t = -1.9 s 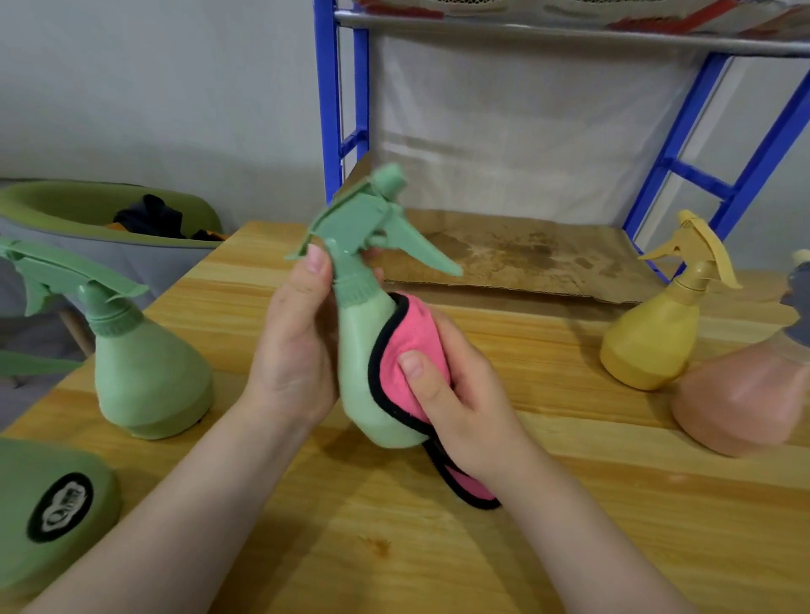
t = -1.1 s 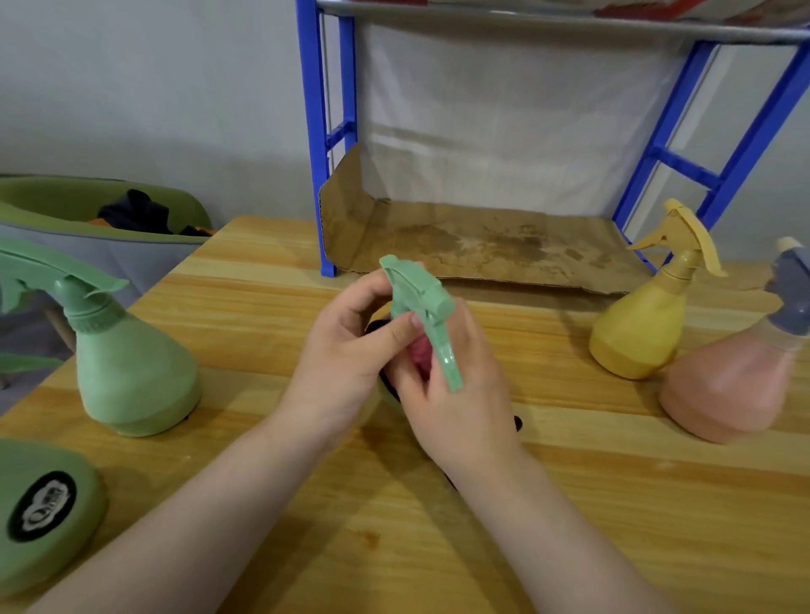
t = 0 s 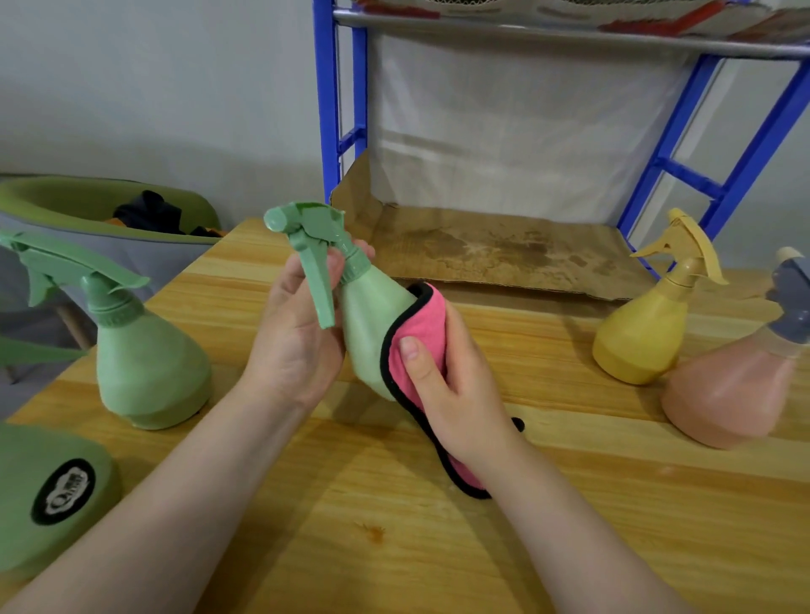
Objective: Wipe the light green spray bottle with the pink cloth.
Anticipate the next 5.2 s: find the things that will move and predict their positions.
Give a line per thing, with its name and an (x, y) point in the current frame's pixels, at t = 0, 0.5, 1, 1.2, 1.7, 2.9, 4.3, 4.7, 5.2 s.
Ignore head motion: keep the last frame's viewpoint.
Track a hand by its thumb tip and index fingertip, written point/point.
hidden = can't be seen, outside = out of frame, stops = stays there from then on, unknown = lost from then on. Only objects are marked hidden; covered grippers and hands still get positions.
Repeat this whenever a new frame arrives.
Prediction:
light green spray bottle: (367, 304) (394, 343) (406, 323) (396, 316) (358, 300) (441, 329) (390, 321) (403, 349) (356, 306)
pink cloth with black trim: (418, 354) (416, 355) (437, 342) (418, 335) (404, 337) (457, 354) (428, 370) (432, 373) (428, 418)
left hand: (347, 248)/(355, 239) (419, 310)/(432, 283) (428, 313)/(433, 287) (406, 294)/(415, 279) (312, 247)/(349, 243) (420, 291)/(435, 285) (397, 281)/(404, 265) (415, 311)/(433, 292) (310, 240)/(333, 226)
right hand: (402, 333)/(409, 288) (394, 336)/(393, 310) (411, 320)/(424, 290) (390, 326)/(411, 289) (391, 338)/(417, 283) (438, 306)/(441, 291) (401, 330)/(399, 296) (401, 334)/(398, 315) (429, 307)/(385, 318)

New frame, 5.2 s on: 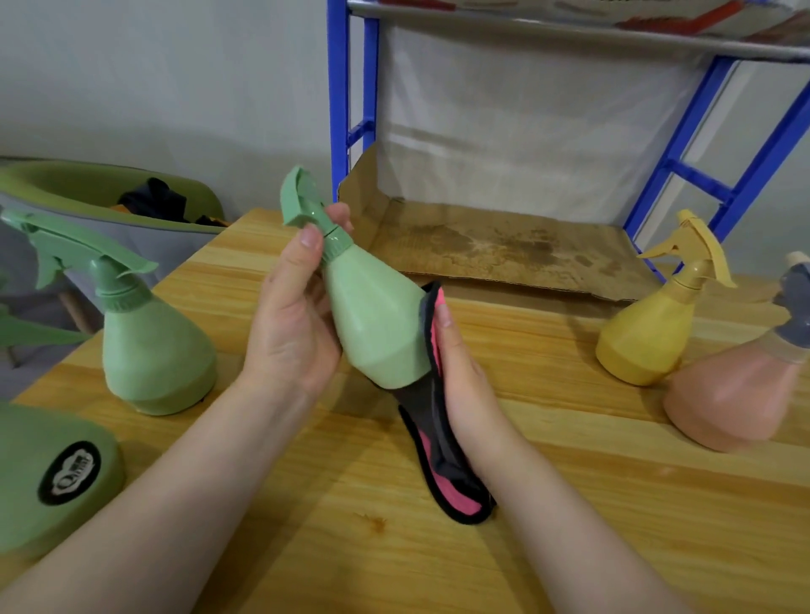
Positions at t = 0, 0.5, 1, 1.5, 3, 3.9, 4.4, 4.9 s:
light green spray bottle: (364, 297) (398, 314) (390, 310) (394, 304) (387, 304) (413, 274) (418, 280) (411, 278)
pink cloth with black trim: (433, 411) (460, 435) (441, 426) (473, 442) (463, 316) (455, 344) (463, 401) (474, 403)
left hand: (321, 230)/(344, 217) (371, 251)/(387, 224) (374, 255)/(376, 227) (384, 252)/(387, 225) (431, 330)/(439, 301) (418, 318)/(430, 273) (409, 311)/(417, 273) (414, 298)/(413, 261)
right hand: (437, 301)/(392, 311) (451, 309)/(422, 347) (441, 309)/(414, 349) (450, 302)/(439, 366) (453, 292)/(463, 304) (435, 298)/(433, 311) (453, 285)/(408, 328) (445, 307)/(448, 327)

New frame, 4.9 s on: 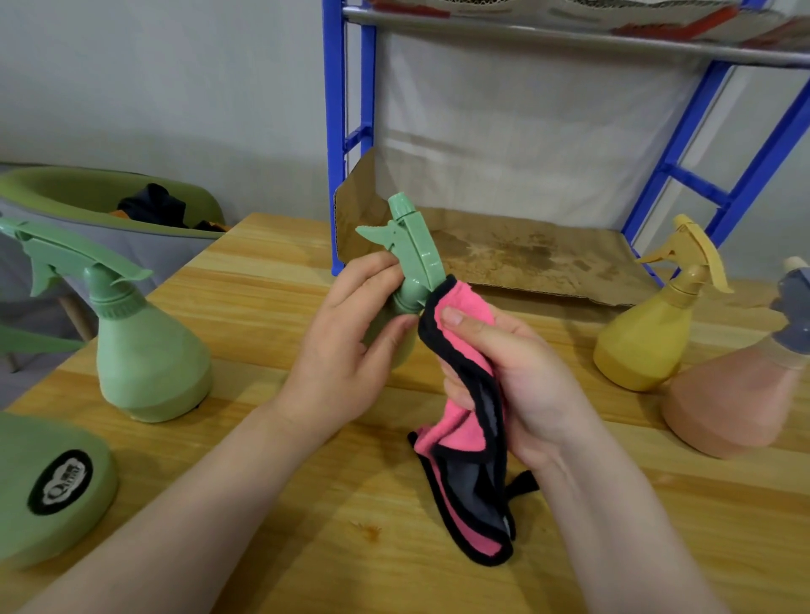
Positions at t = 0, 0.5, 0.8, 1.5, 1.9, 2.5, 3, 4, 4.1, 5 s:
light green spray bottle: (405, 285) (398, 287) (413, 282) (393, 331) (387, 344) (381, 399) (400, 377) (396, 383) (396, 385) (403, 370)
pink cloth with black trim: (466, 411) (443, 381) (444, 376) (485, 369) (489, 351) (458, 355) (482, 386) (471, 359) (465, 371) (480, 426)
left hand: (408, 305)/(407, 268) (416, 314)/(403, 274) (414, 331)/(415, 285) (403, 294)/(408, 270) (384, 272)/(405, 273) (416, 316)/(417, 350) (421, 327)/(435, 329) (390, 293)/(430, 333) (402, 293)/(406, 334) (397, 277)/(434, 304)
right hand: (437, 314)/(440, 334) (425, 314)/(431, 327) (417, 317)/(447, 330) (473, 304)/(475, 306) (494, 288)/(504, 259) (461, 300)/(473, 337) (510, 287)/(503, 347) (490, 289)/(456, 294) (456, 305)/(440, 288) (474, 271)/(472, 333)

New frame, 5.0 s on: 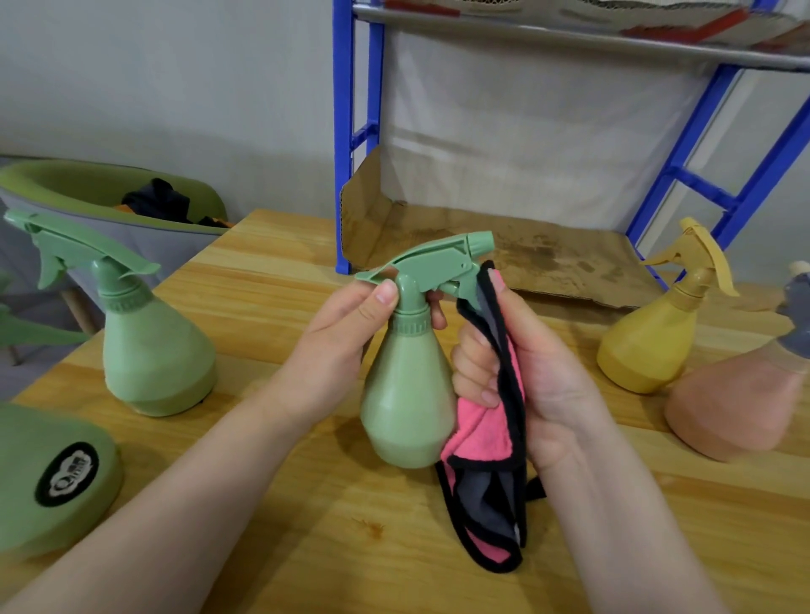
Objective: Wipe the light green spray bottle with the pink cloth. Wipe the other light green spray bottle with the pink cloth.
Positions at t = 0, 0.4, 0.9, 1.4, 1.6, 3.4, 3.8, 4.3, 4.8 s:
light green spray bottle: (410, 367) (389, 346) (350, 302) (339, 291) (342, 292) (615, 347) (648, 375) (642, 369) (642, 369)
pink cloth with black trim: (487, 424) (486, 427) (478, 402) (410, 424) (421, 431) (643, 498) (676, 514) (689, 523) (509, 476)
left hand: (405, 275)/(441, 302) (371, 264)/(413, 287) (294, 225)/(342, 222) (257, 234)/(307, 226) (258, 236)/(318, 236) (649, 280)/(665, 279) (697, 312)/(696, 296) (594, 340)/(597, 303) (208, 327)/(149, 287)
right hand: (483, 269)/(480, 331) (468, 289)/(477, 333) (481, 284)/(462, 304) (400, 321)/(373, 330) (391, 343)/(371, 366) (641, 471)/(629, 464) (783, 511)/(771, 472) (723, 441)/(725, 447) (463, 353)/(485, 382)

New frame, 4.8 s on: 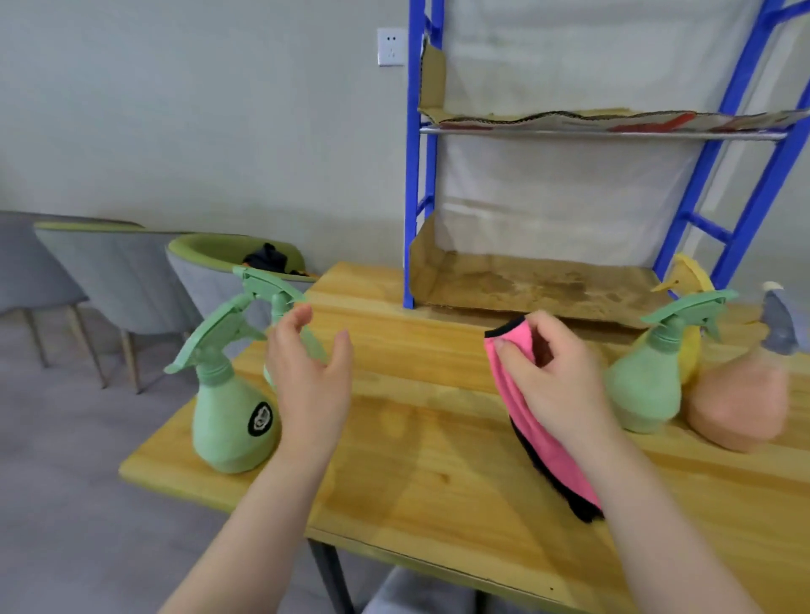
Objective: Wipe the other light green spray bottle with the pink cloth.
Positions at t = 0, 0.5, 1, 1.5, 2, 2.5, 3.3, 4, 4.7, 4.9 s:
light green spray bottle: (289, 323) (289, 323) (308, 328) (404, 341) (450, 317) (467, 339) (456, 326) (466, 322) (455, 316) (442, 313)
pink cloth with black trim: (532, 418) (469, 426) (480, 424) (513, 420) (519, 384) (507, 390) (498, 388) (492, 376) (482, 365) (477, 362)
left hand: (342, 329)/(309, 306) (322, 329)/(252, 314) (326, 312)/(302, 296) (409, 300)/(411, 293) (432, 263)/(458, 262) (463, 297)/(482, 291) (449, 285)/(460, 282) (474, 299)/(478, 284) (445, 286)/(449, 279) (425, 274)/(429, 272)
right hand: (499, 342)/(513, 357) (434, 362)/(448, 376) (453, 360)/(468, 375) (502, 336)/(525, 362) (534, 306)/(518, 327) (486, 332)/(482, 315) (464, 348)/(470, 317) (456, 356)/(473, 305) (452, 353)/(481, 310) (447, 359)/(481, 308)

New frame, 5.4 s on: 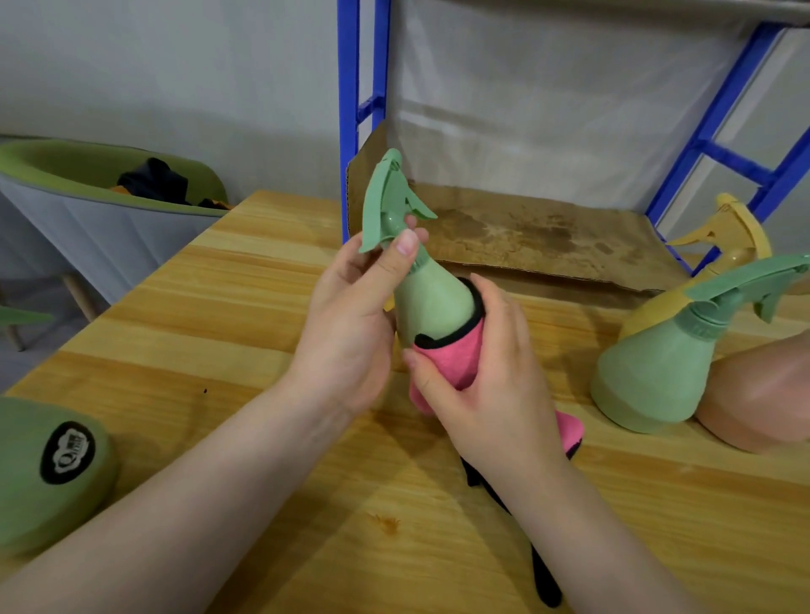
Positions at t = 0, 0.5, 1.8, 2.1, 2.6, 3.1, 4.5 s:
light green spray bottle: (424, 289) (484, 313) (429, 340) (408, 314) (426, 317) (449, 312) (462, 306)
pink cloth with black trim: (456, 373) (485, 383) (491, 439) (471, 419) (455, 400) (462, 402) (450, 388)
left hand: (410, 240)/(412, 225) (478, 315)/(485, 284) (430, 242)/(444, 245) (378, 210)/(388, 203) (407, 237)/(418, 232) (433, 254)/(442, 255) (443, 259)/(467, 236)
right hand: (409, 350)/(470, 275) (454, 329)/(480, 283) (444, 346)/(434, 304) (448, 333)/(450, 283) (442, 326)/(461, 269) (423, 342)/(450, 280) (433, 320)/(474, 281)

